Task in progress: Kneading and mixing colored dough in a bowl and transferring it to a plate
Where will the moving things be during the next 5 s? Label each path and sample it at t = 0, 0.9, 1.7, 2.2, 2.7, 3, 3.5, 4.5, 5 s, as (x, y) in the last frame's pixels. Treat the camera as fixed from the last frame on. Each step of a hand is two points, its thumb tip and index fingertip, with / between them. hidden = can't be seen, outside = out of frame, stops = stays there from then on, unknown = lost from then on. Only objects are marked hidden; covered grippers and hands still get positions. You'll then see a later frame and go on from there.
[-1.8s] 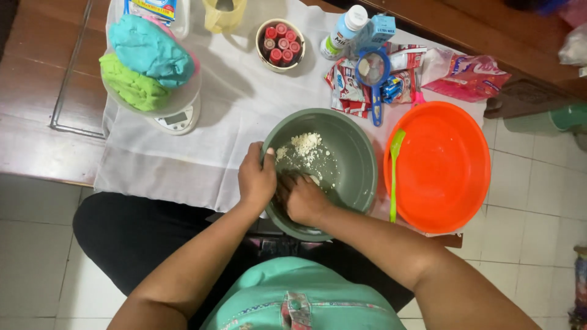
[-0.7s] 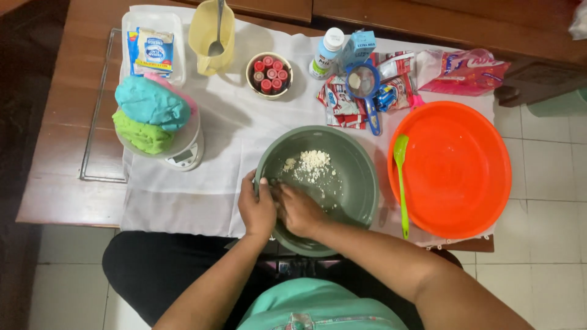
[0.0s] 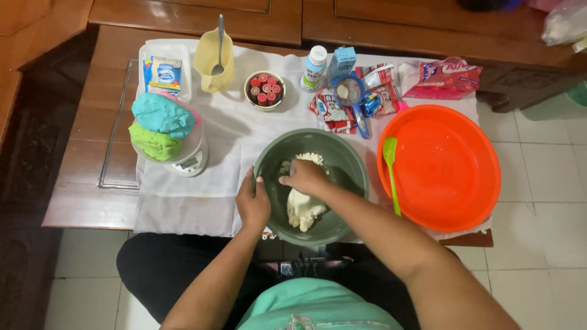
grey-green mixing bowl: (311, 187) (310, 177) (315, 178) (316, 182) (314, 179) (312, 176) stops
lump of white dough: (304, 204) (300, 195) (299, 197) (298, 198) (290, 197) (293, 194) (306, 197) (300, 196) (300, 198)
left hand: (260, 180)/(253, 166) (262, 179)/(250, 167) (264, 163)/(264, 154) (266, 167)/(264, 159) (266, 162)/(262, 154) (262, 161)/(260, 155) (263, 167)/(259, 160) (260, 161)/(258, 155) (261, 156)/(259, 150)
right hand: (282, 180)/(291, 178) (272, 196)/(285, 193) (266, 178)/(263, 168) (273, 156)/(284, 178) (274, 197)/(277, 187) (268, 187)/(276, 180) (297, 172)/(292, 168) (279, 165)/(291, 167) (289, 197)/(292, 188)

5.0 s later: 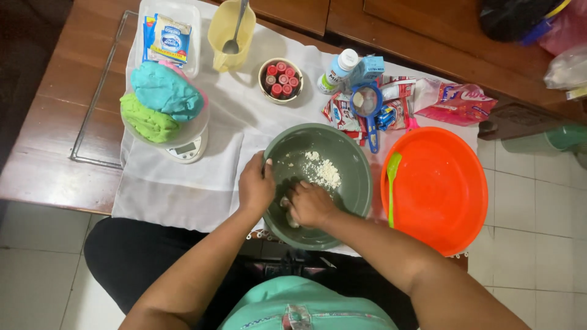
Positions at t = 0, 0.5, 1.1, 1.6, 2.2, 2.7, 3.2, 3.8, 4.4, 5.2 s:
lump of white dough: (299, 208) (302, 210) (300, 209) (302, 207) (295, 206) (308, 214) (298, 211) (301, 204) (287, 203) (300, 212)
left hand: (269, 161)/(266, 152) (268, 171)/(265, 164) (176, 168)/(158, 162) (264, 165)/(260, 158) (271, 157)/(268, 153) (271, 166)/(268, 158) (275, 163)/(269, 156) (264, 170)/(261, 162) stops
right hand: (288, 205)/(292, 195) (290, 204)/(297, 199) (286, 201)/(293, 197) (295, 189)/(304, 180) (269, 190)/(281, 194) (293, 184)/(303, 187) (277, 205)/(283, 199) (293, 185)/(298, 172) (266, 184)/(268, 180) (290, 218)/(295, 210)

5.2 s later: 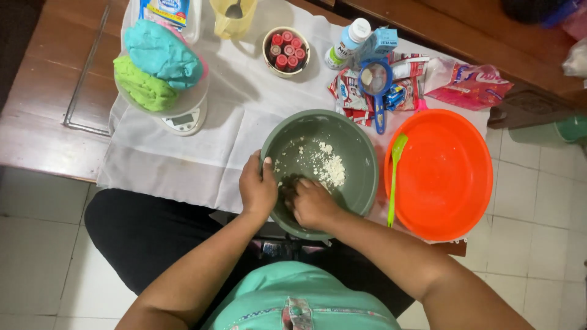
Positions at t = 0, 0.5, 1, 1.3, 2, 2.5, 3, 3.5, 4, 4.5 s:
grey-green mixing bowl: (319, 175) (318, 173) (315, 185) (320, 185) (317, 188) (318, 180) (323, 187) (321, 179) (317, 176) (313, 170)
lump of white dough: (301, 204) (304, 195) (300, 167) (324, 172) (299, 212) (290, 200) (321, 208) (305, 202) (300, 187) (298, 181)
left hand: (271, 160)/(266, 150) (267, 158)/(262, 151) (266, 161)/(266, 139) (270, 159)/(269, 135) (270, 160)/(268, 138) (272, 157)/(270, 132) (273, 162)/(273, 140) (276, 155)/(274, 131) (270, 157)/(269, 149) (266, 153)/(262, 147)
right hand: (290, 210)/(296, 201) (280, 193)/(293, 189) (277, 180)/(290, 172) (305, 155)/(313, 158) (291, 187)/(289, 185) (267, 180)/(271, 180) (312, 183)/(317, 178) (288, 193)/(295, 191) (301, 163)/(304, 163) (309, 167)/(313, 162)

